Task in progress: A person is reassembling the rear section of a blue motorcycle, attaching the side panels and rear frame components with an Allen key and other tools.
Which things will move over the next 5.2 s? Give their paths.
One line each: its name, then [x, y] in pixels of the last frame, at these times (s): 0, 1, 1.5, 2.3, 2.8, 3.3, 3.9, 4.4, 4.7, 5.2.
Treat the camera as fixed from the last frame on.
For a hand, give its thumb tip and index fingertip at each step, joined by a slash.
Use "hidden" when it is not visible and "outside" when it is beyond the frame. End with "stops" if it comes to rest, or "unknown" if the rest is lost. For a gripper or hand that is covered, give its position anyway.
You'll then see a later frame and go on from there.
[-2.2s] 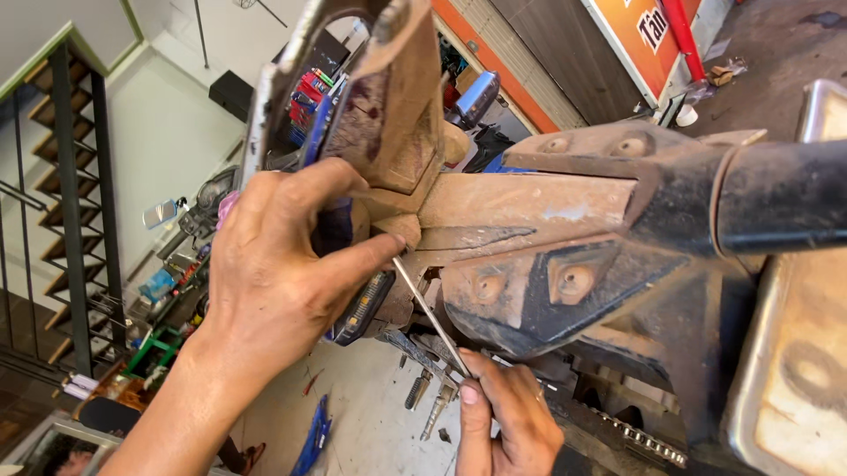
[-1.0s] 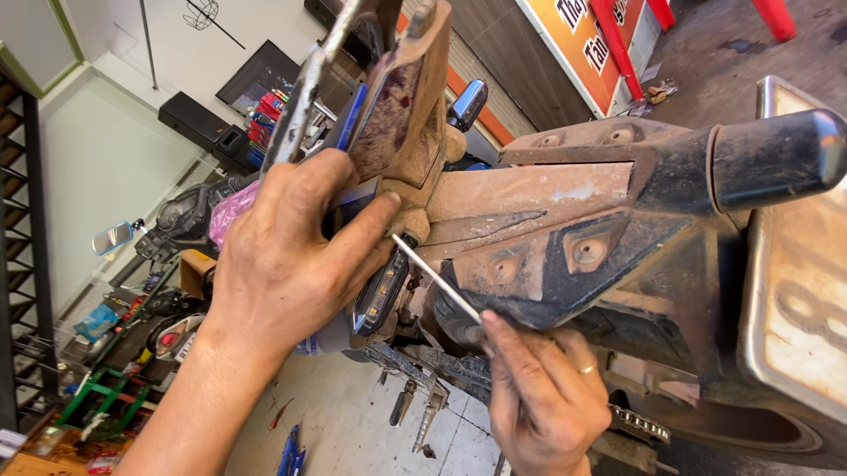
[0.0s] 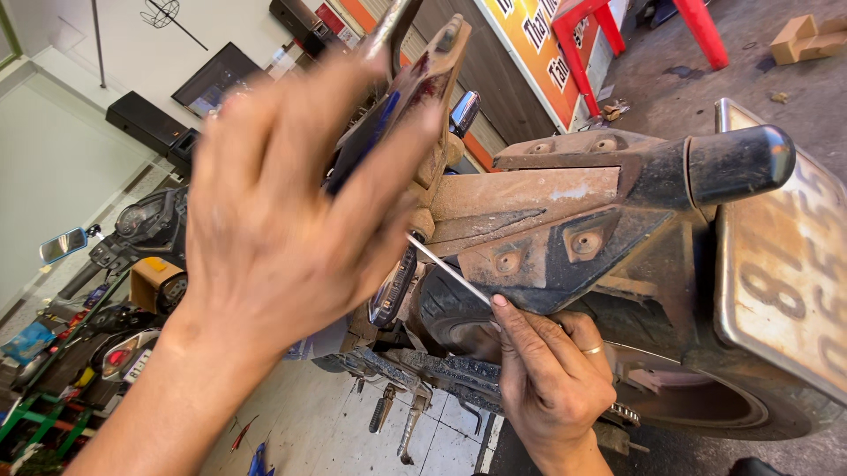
long silver Allen key: [451, 271] [458, 267] [458, 266] [465, 237] [477, 235] [475, 235] [485, 261] [496, 278] [497, 283] [518, 285]
left hand: [397, 194]/[431, 118] [412, 204]/[351, 79] [427, 206]/[340, 74] [440, 181]/[364, 126] [438, 186]/[378, 131] [406, 182]/[355, 104] [436, 213]/[439, 194] [395, 200]/[407, 198] [390, 198]/[413, 176] [406, 213]/[426, 174]
right hand: [511, 319]/[500, 307] [500, 326]/[499, 297] [499, 326]/[492, 292] [492, 270]/[483, 256] [499, 264]/[497, 253] [497, 262]/[495, 252] [492, 284]/[497, 272] [515, 314]/[520, 325] [518, 321]/[526, 320] [551, 338]/[545, 294]

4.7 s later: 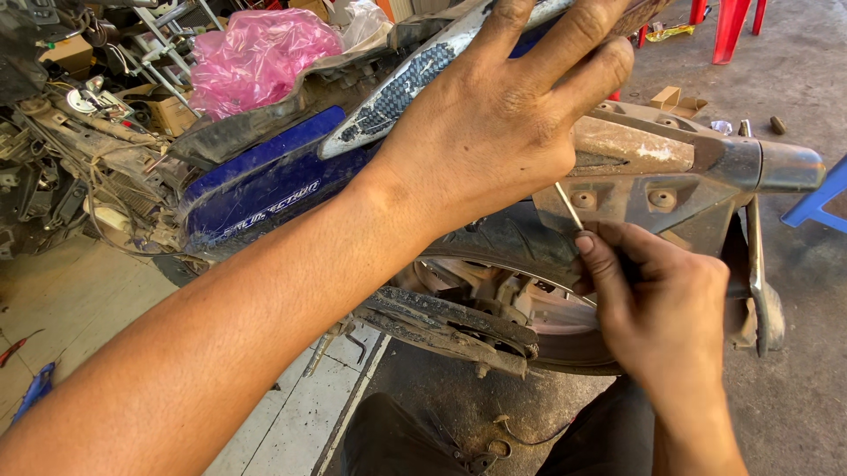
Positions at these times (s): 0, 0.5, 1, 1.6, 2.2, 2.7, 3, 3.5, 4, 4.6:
long silver Allen key: [569, 208] [582, 215] [581, 231] [580, 225] [569, 220] [579, 221] [565, 217] [560, 220] [542, 219] [548, 223]
left hand: [553, 84]/[589, 69] [548, 108]/[586, 74] [559, 90]/[579, 74] [549, 89]/[586, 68] [535, 73]/[578, 55] [546, 95]/[547, 105] [541, 90]/[533, 114] [542, 86]/[544, 103] [542, 96]/[551, 96] [558, 101]/[536, 123]
right hand: [586, 244]/[585, 245] [610, 264]/[601, 228] [636, 266]/[604, 246] [615, 300]/[608, 254] [594, 276]/[585, 248] [626, 268]/[611, 240] [593, 276]/[585, 252] [615, 266]/[603, 243] [561, 278]/[562, 261] [572, 269]/[562, 273]

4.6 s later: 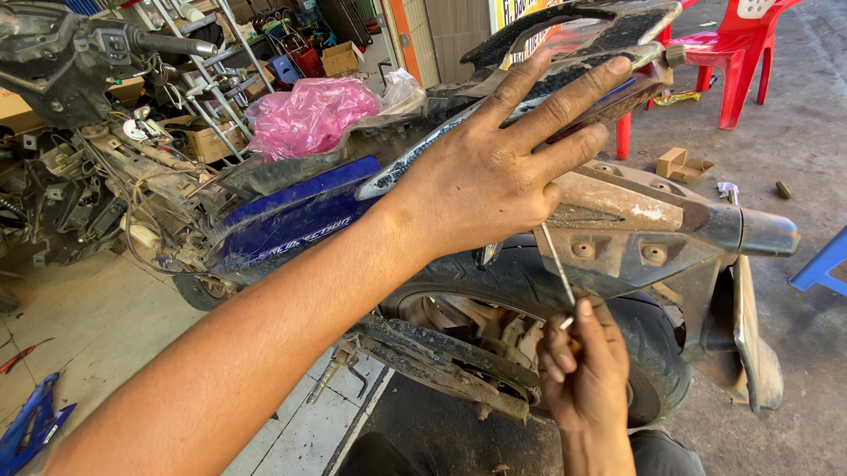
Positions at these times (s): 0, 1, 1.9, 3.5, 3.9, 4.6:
left hand: [570, 164]/[551, 180] [581, 149]/[600, 136] unknown
right hand: [580, 311]/[570, 314] [598, 325]/[587, 308] unknown

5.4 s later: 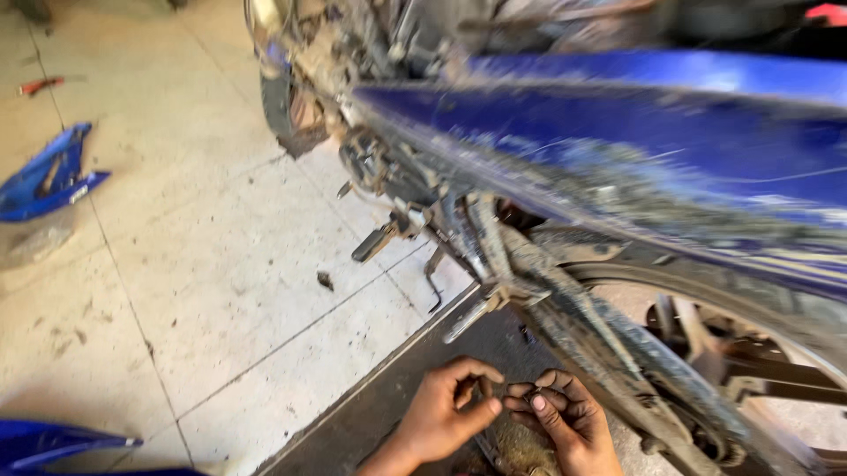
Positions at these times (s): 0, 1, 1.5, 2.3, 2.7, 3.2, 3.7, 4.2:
small metal bolt: [532, 394] [667, 397] [666, 377] outside outside outside outside hidden
left hand: [494, 405]/[500, 390] [698, 417]/[688, 400] [673, 393]/[675, 385] outside outside outside outside outside
right hand: [538, 408]/[535, 393] [657, 409]/[652, 395] [668, 399]/[665, 378] outside outside outside outside outside

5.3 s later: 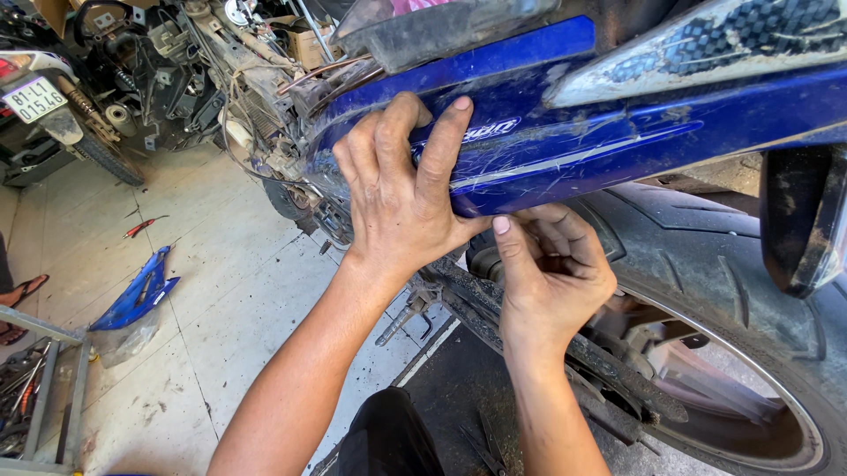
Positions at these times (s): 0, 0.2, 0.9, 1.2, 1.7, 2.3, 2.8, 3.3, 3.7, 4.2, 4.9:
small metal bolt: hidden hidden hidden hidden hidden hidden [477, 258] [433, 347] hidden hidden hidden
left hand: [520, 204]/[458, 110] [517, 209]/[460, 111] [495, 217]/[471, 152] [500, 222]/[475, 154] [502, 210]/[471, 141] [483, 211]/[475, 144] [459, 221]/[454, 171] [330, 298]/[330, 293] [418, 329]/[405, 317] [425, 340]/[407, 318] [429, 336]/[443, 325]
right hand: [499, 226]/[528, 218] [503, 223]/[524, 218] [511, 222]/[533, 238] [511, 224]/[522, 237] [503, 222]/[504, 236] [540, 232]/[522, 235] [481, 279]/[481, 273] [435, 350]/[438, 350] [466, 393]/[467, 380] [456, 403]/[453, 394] [440, 344]/[444, 321]

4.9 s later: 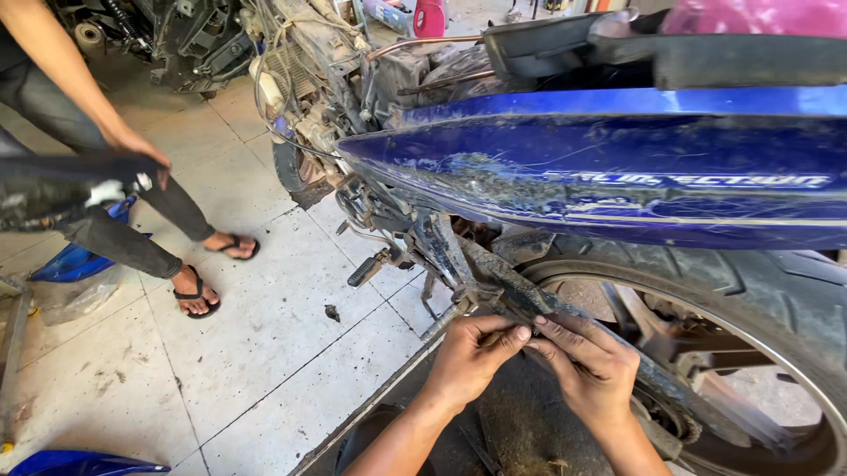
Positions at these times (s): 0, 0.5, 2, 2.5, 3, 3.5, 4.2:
small metal bolt: hidden hidden [609, 342] [621, 347] [631, 349] [650, 313] [682, 264]
left hand: [529, 342]/[536, 332] [566, 341]/[568, 330] [606, 352]/[609, 339] [624, 353]/[625, 342] [631, 355]/[635, 346] [658, 325]/[648, 310] [670, 277]/[664, 253]
right hand: [531, 351]/[541, 328] [567, 350]/[581, 330] [614, 358]/[612, 344] [624, 364]/[624, 348] [638, 360]/[632, 353] [649, 332]/[653, 321] [694, 272]/[683, 271]

